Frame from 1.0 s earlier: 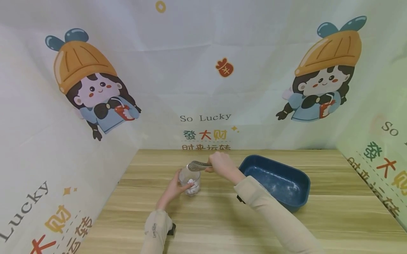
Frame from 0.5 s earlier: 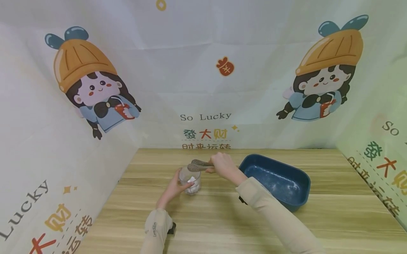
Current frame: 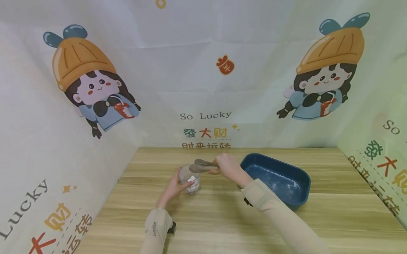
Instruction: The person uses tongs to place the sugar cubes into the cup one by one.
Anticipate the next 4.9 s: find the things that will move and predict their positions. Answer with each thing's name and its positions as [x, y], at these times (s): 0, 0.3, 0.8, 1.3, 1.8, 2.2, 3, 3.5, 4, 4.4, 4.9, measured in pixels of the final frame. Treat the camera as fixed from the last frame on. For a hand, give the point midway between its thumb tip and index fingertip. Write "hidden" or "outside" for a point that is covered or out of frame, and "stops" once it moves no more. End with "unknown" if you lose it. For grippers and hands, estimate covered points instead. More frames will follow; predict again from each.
metal tongs: [205, 167] [207, 165] [214, 164] [218, 163] [220, 165] [220, 168] [221, 173] [221, 176] [220, 178] stops
right hand: [208, 169] [210, 169] [217, 168] [217, 162] [218, 168] [218, 173] [218, 177] [218, 179] [218, 181] stops

